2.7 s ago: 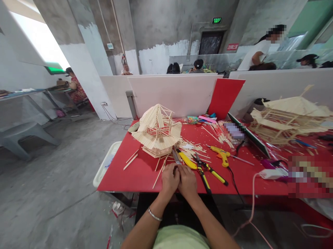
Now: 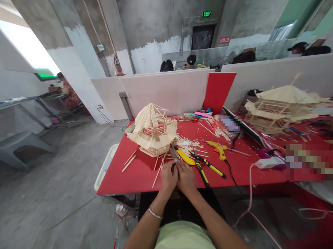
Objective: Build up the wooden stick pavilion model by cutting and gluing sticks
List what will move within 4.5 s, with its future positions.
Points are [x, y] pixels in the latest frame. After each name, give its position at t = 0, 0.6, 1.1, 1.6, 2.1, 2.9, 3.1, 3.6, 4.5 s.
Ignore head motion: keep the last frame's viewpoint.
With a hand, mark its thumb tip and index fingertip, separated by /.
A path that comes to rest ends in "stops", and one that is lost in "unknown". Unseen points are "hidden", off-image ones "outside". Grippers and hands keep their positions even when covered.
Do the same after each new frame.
left hand: [174, 167]/[177, 163] [174, 167]/[177, 163] [174, 167]/[177, 163] [174, 167]/[177, 163] [174, 167]/[177, 163] [178, 162]/[180, 159] [185, 160]/[189, 157] [183, 153]/[185, 156] [183, 154]/[186, 154]
right hand: [177, 170]/[175, 163] [177, 170]/[175, 163] [177, 170]/[175, 163] [177, 170]/[175, 163] [177, 170]/[175, 163] [203, 160]/[203, 156] [206, 164]/[206, 160] [193, 150]/[193, 151] [194, 151]/[191, 151]

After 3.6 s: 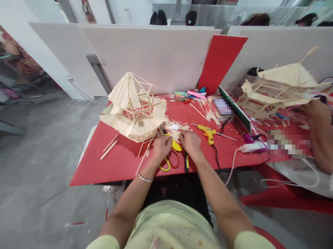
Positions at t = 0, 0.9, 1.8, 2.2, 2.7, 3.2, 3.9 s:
short wooden stick: hidden hidden [148, 140] [148, 138] [147, 140] [143, 152] hidden
short wooden stick: hidden [181, 136] [153, 139] [151, 138] [149, 140] [160, 152] [169, 141]
left hand: [171, 139]/[174, 142] [171, 140]/[174, 140] [152, 141]/[155, 140] [150, 142]/[155, 142] [148, 144]/[152, 145] [143, 155]/[143, 158] [153, 147]/[152, 150]
right hand: [182, 135]/[182, 135] [183, 137]/[181, 136] [154, 149]/[155, 152] [152, 149]/[154, 154] [151, 150]/[151, 157] [163, 156]/[162, 155] [170, 143]/[171, 144]

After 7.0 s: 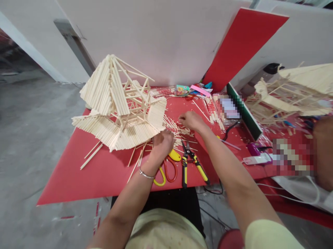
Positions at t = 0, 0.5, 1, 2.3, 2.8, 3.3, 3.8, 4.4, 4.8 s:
short wooden stick: hidden hidden hidden hidden hidden hidden hidden [175, 135] [164, 143]
short wooden stick: hidden hidden hidden hidden hidden hidden hidden [174, 131] [165, 136]
right hand: [181, 122]/[181, 122] [184, 125]/[183, 125] [185, 126]/[184, 127] [186, 116]/[184, 119] [184, 117]/[183, 119] [187, 121]/[184, 122] [186, 125]/[184, 124] [180, 131]/[178, 137] [168, 133]/[166, 139]

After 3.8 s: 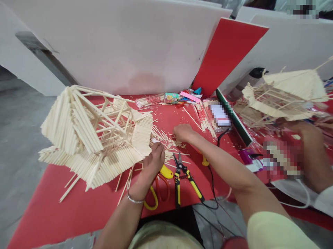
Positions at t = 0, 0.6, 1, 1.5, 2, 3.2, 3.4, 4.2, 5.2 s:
short wooden stick: hidden [156, 173] [139, 195] [176, 182] [177, 170] [152, 186] [141, 200] [70, 174] [70, 163]
short wooden stick: hidden [152, 172] [138, 189] [180, 181] [180, 168] [173, 178] [166, 182] [75, 185] [68, 167]
left hand: [163, 149]/[164, 146] [163, 176]/[167, 184] [136, 206]/[149, 202] [180, 187]/[178, 187] [181, 174]/[180, 177] [154, 189]/[152, 183] [146, 204]/[145, 195] [66, 173]/[64, 175] [69, 160]/[71, 162]
right hand: [176, 137]/[175, 135] [158, 176]/[158, 178] [138, 193]/[143, 187] [182, 186]/[176, 181] [183, 172]/[179, 171] [173, 185]/[171, 179] [168, 189]/[166, 182] [91, 198]/[82, 190] [73, 175]/[68, 162]

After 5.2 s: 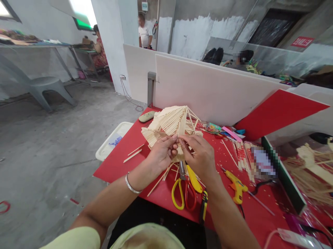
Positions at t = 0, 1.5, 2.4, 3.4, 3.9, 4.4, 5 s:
short wooden stick: [177, 138] hidden hidden hidden hidden hidden [205, 177]
short wooden stick: hidden hidden hidden hidden [212, 164] [217, 164] [208, 175]
left hand: [178, 136]/[176, 138] [201, 170]/[200, 171] [203, 167]/[204, 168] unknown
right hand: [182, 143]/[179, 137] [209, 159]/[207, 160] [212, 159]/[208, 158] [224, 170]/[222, 170] [219, 169]/[216, 168] [219, 166]/[217, 164] [212, 178]/[206, 178]

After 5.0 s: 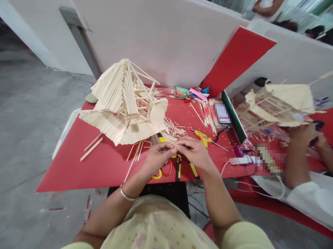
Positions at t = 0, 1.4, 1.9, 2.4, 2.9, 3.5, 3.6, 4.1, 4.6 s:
short wooden stick: [172, 147] [160, 147] hidden hidden hidden hidden hidden hidden hidden
short wooden stick: [174, 144] [184, 137] hidden hidden hidden hidden hidden hidden hidden
left hand: [177, 150]/[175, 150] [162, 147]/[162, 149] [167, 147]/[167, 148] [165, 138]/[165, 139] [165, 139]/[164, 140] [163, 142]/[164, 142] [162, 143]/[163, 144] [168, 144]/[172, 142] [170, 143]/[171, 144]
right hand: [177, 146]/[173, 147] [186, 139]/[183, 136] [181, 135]/[179, 136] [179, 134]/[177, 135] [168, 133]/[168, 133] [172, 134]/[170, 135] [171, 133]/[169, 135] [180, 137]/[178, 137] [176, 139]/[176, 140]

